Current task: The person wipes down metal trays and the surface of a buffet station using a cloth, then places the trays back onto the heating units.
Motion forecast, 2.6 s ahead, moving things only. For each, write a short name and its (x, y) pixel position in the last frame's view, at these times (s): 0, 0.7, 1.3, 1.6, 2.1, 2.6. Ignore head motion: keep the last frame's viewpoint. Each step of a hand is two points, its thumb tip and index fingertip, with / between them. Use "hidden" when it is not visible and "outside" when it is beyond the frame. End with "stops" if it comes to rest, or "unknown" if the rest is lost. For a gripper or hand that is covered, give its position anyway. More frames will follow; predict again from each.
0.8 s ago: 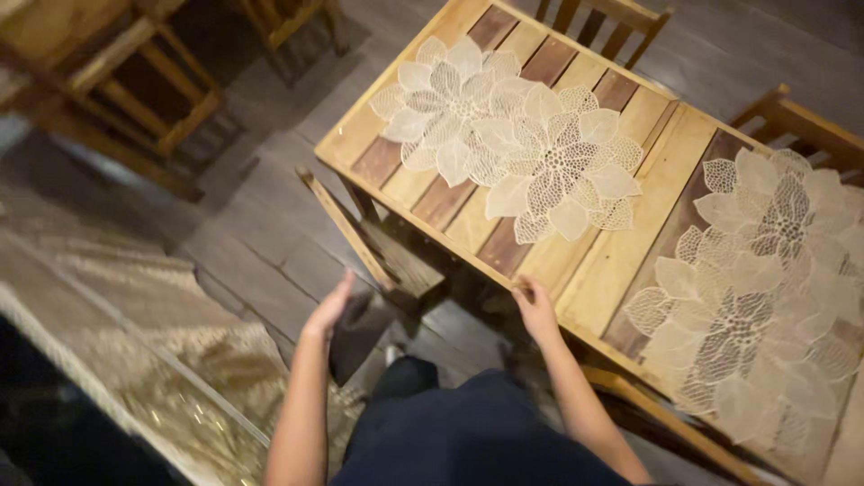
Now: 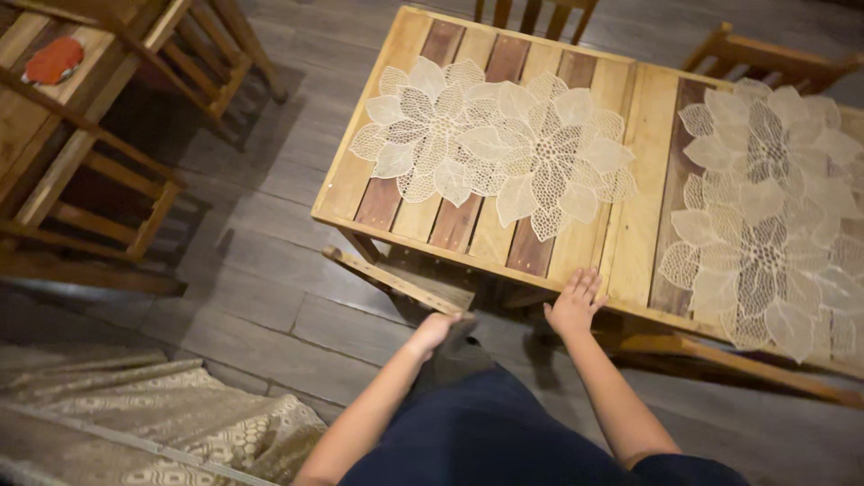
wooden slat-back chair: (405, 283) (440, 277) (449, 279) (434, 278) (378, 271) (376, 248)
dark gray cloth: (455, 356) (445, 343) (375, 309) (334, 293) (279, 228) (279, 239)
left hand: (460, 313)/(470, 321) (448, 288)/(460, 300) (384, 280)/(373, 266) (370, 280)/(366, 269) (315, 265)/(316, 260) (301, 249)/(309, 239)
right hand: (544, 305)/(584, 268) (546, 309)/(585, 267) (516, 304)/(525, 280) (499, 303)/(501, 285) (442, 294)/(441, 293) (386, 278)/(415, 245)

